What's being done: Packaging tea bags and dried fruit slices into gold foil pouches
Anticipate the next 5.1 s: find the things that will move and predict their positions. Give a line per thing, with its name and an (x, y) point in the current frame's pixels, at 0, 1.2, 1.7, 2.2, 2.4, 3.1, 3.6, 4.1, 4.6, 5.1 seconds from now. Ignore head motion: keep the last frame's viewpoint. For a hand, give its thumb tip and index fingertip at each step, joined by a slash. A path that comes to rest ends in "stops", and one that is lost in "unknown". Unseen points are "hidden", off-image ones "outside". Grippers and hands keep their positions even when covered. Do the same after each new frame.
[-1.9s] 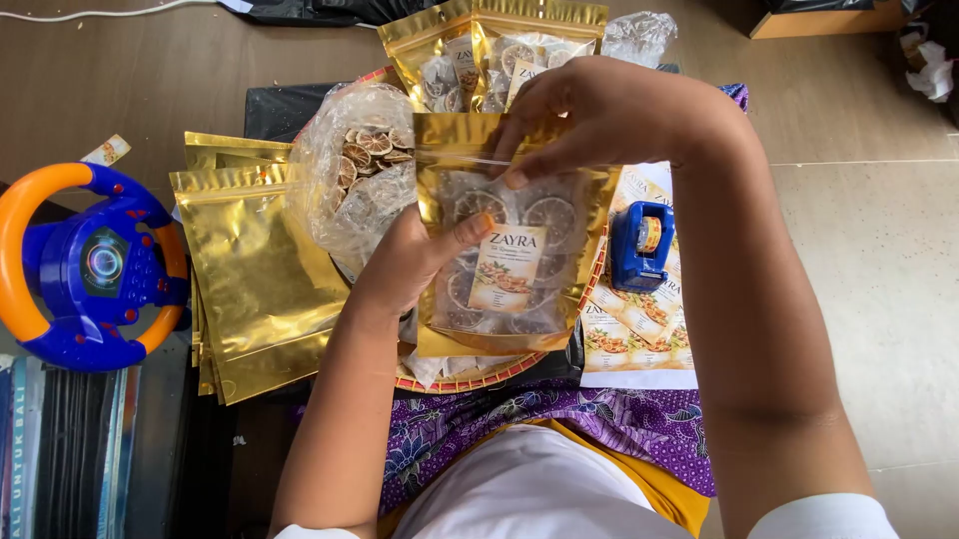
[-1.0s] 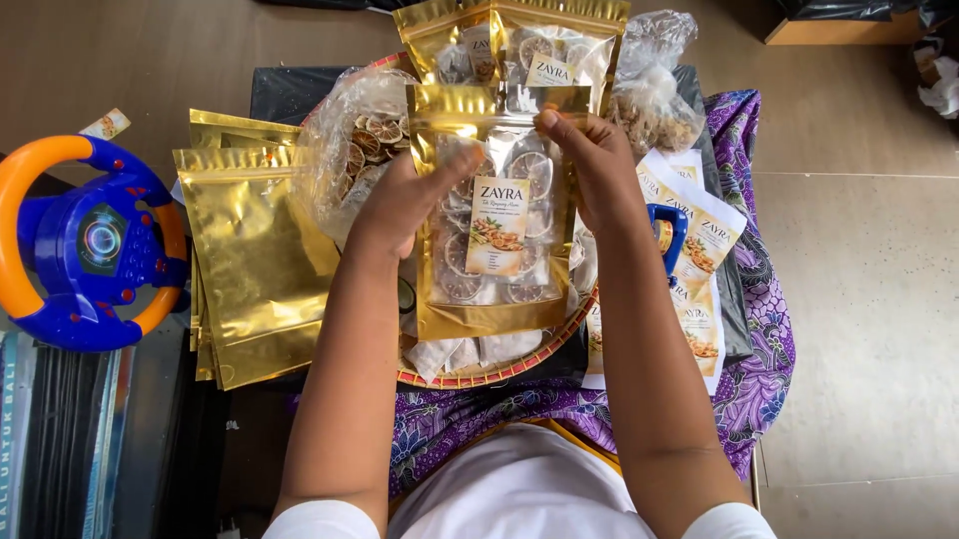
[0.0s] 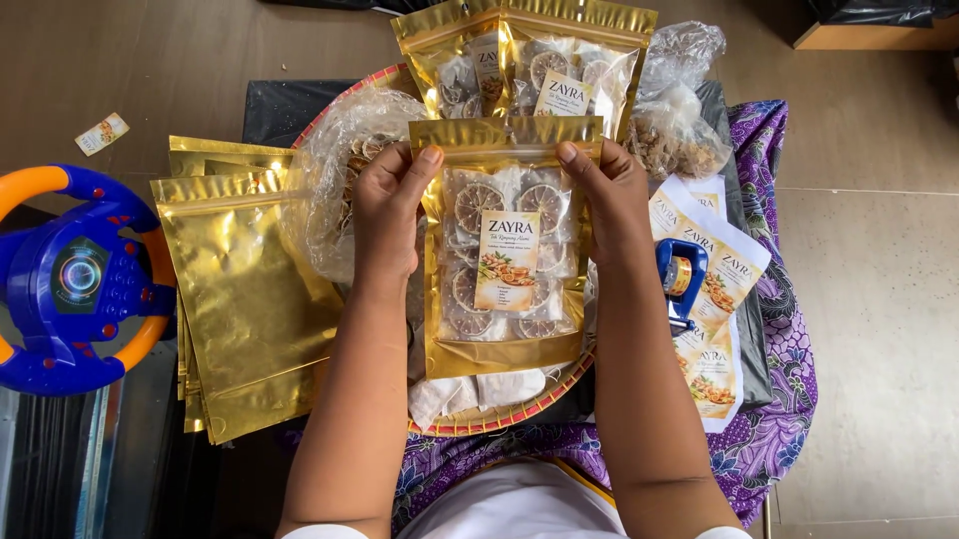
filled gold foil pouch with ZAYRA label: (506, 247) (505, 256) (501, 259) (493, 267) (493, 267) (496, 267) (497, 269) (502, 268) (504, 274) (502, 276)
left hand: (435, 148)/(435, 153) (439, 154)/(441, 171) (453, 171)/(445, 167) (458, 183)/(450, 173) (462, 184)/(448, 169) (464, 183)/(453, 170) (480, 192)/(463, 173) (467, 154)/(409, 107) (495, 177)/(489, 160) (505, 185)/(495, 182)
right hand: (561, 148)/(563, 154) (554, 154)/(556, 158) (548, 161)/(551, 162) (532, 171)/(542, 174) (532, 171)/(540, 175) (522, 178)/(530, 170) (517, 181)/(526, 176) stops

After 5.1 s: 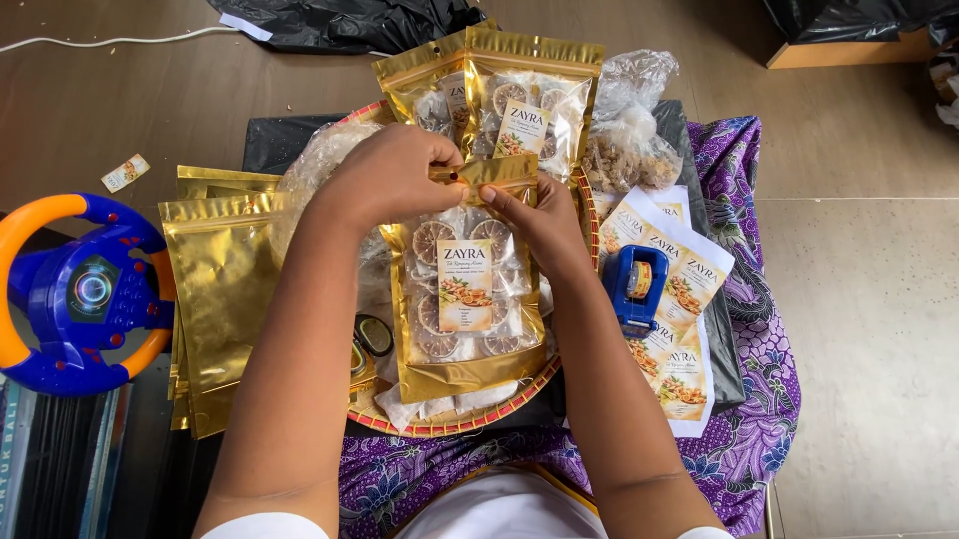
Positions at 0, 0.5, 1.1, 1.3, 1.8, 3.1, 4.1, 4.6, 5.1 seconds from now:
left hand: (460, 194)/(453, 193) (470, 190)/(460, 188) (443, 188)/(441, 181) (441, 188)/(435, 181) (427, 181)/(421, 164) (401, 178)/(396, 186) (410, 184)/(410, 181) (425, 197)/(419, 189) (431, 196)/(425, 188)
right hand: (473, 190)/(485, 188) (471, 186)/(484, 184) (488, 177)/(500, 180) (493, 175)/(500, 178) (499, 175)/(503, 177) (500, 167)/(502, 172) (495, 173)/(498, 178) (483, 177)/(489, 181) (483, 177)/(488, 182)

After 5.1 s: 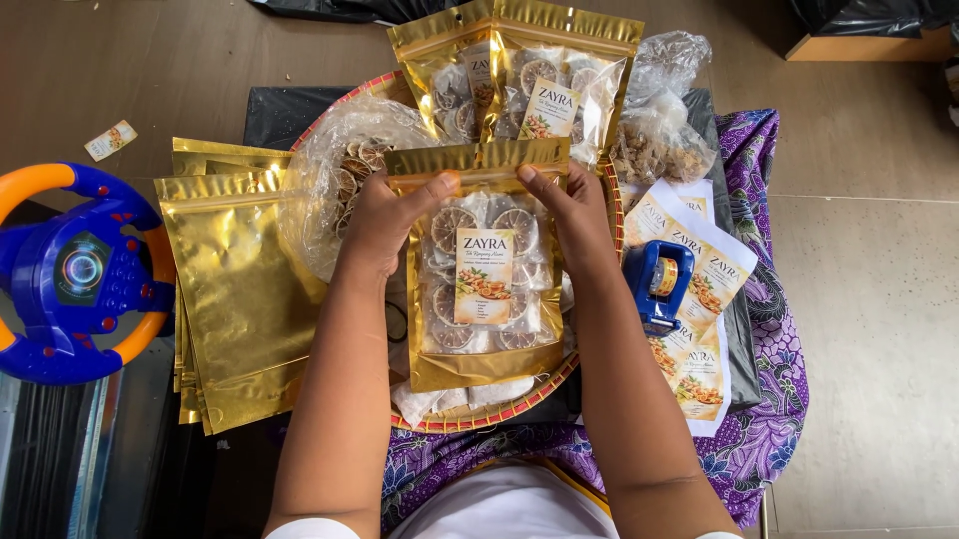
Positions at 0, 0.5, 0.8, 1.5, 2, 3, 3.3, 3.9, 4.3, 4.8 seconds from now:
filled gold foil pouch with ZAYRA label: (484, 265) (480, 264) (482, 259) (485, 260) (485, 262) (487, 264) (497, 193) (449, 155) (447, 161) (454, 182)
left hand: (456, 183)/(446, 173) (462, 190)/(448, 173) (444, 172)/(441, 174) (426, 172)/(430, 198) (430, 170)/(437, 196) (441, 164)/(448, 188) (374, 139)/(477, 150) (351, 148)/(345, 130) (336, 157)/(335, 149) (350, 153)/(357, 153)
right hand: (515, 165)/(518, 171) (510, 166)/(514, 171) (523, 157)/(524, 168) (524, 153)/(525, 167) (520, 157)/(526, 169) (513, 170)/(528, 175) (582, 134)/(574, 143) (556, 149)/(563, 144) (551, 149)/(554, 158) (557, 153)/(559, 161)

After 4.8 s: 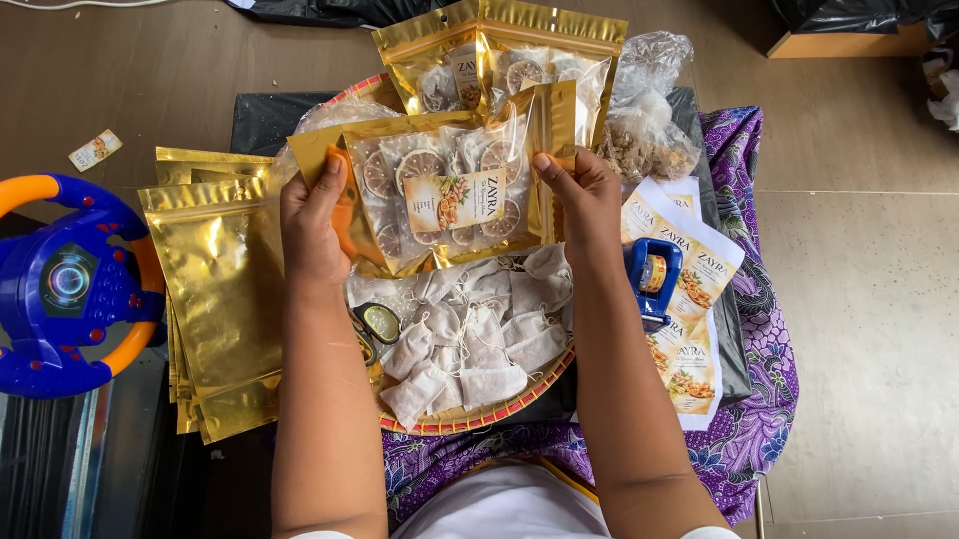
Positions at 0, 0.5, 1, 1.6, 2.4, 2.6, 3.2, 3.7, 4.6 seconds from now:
filled gold foil pouch with ZAYRA label: (444, 186) (454, 200) (455, 208) (438, 186) (427, 176) (428, 173) (418, 166) (405, 146) (420, 130)
left hand: (338, 158)/(345, 158) (353, 165)/(356, 170) (357, 171)/(359, 182) (328, 160)/(336, 165) (312, 159)/(314, 152) (312, 161)/(312, 155) (304, 151)/(299, 145) (278, 155)/(280, 147) (295, 159)/(300, 146)
right hand: (545, 154)/(547, 162) (542, 143)/(544, 149) (567, 138)/(561, 151) (543, 147)/(543, 158) (529, 156)/(534, 168) (532, 154)/(538, 170) (523, 157)/(528, 167) (517, 159)/(521, 162) (552, 144)/(551, 158)

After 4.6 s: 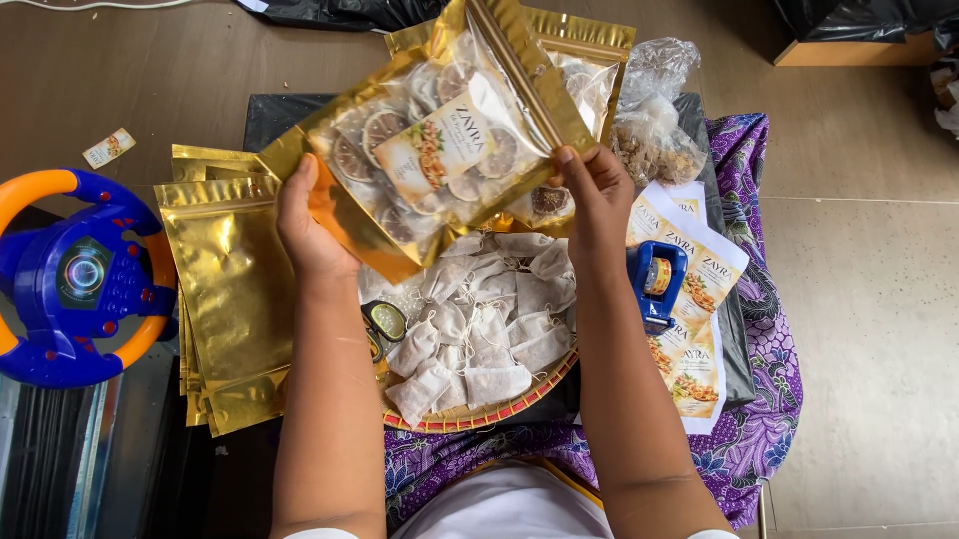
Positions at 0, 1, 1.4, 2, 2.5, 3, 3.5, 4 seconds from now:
filled gold foil pouch with ZAYRA label: (430, 132) (474, 275) (475, 273) (480, 278) (464, 210) (484, 170) (469, 181) (469, 181)
left hand: (308, 158)/(312, 145) (443, 197)/(432, 181) (432, 189)/(428, 174) (475, 196)/(460, 177) (437, 126)/(411, 107) (405, 160)/(415, 177) (390, 161)/(398, 174) (372, 159)/(389, 173)
right hand: (560, 147)/(558, 161) (499, 183)/(509, 181) (500, 180)/(512, 181) (502, 182)/(513, 178) (521, 177)/(520, 195) (558, 153)/(544, 169) (542, 160)/(532, 171) (544, 160)/(532, 165)

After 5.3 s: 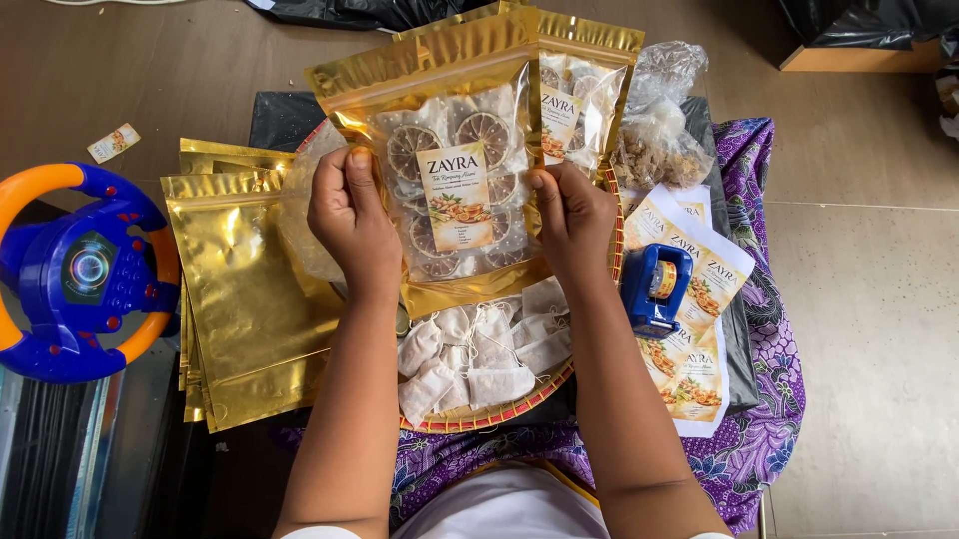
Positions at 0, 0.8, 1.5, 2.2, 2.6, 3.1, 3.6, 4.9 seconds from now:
filled gold foil pouch with ZAYRA label: (447, 168) (453, 174) (494, 121) (480, 112) (473, 120) (442, 158) (464, 173) (481, 174)
left hand: (352, 152)/(370, 166) (362, 150)/(378, 168) (467, 217)/(440, 175) (463, 201)/(436, 158) (409, 162)/(416, 138) (432, 174)/(416, 179) (441, 194)/(422, 187) (458, 181)/(449, 173)
right hand: (539, 171)/(532, 190) (479, 234)/(497, 199) (491, 217)/(520, 166) (538, 192)/(542, 183) (543, 163)/(519, 177) (521, 193)/(516, 202) (510, 187)/(517, 193) (513, 186)/(518, 186)

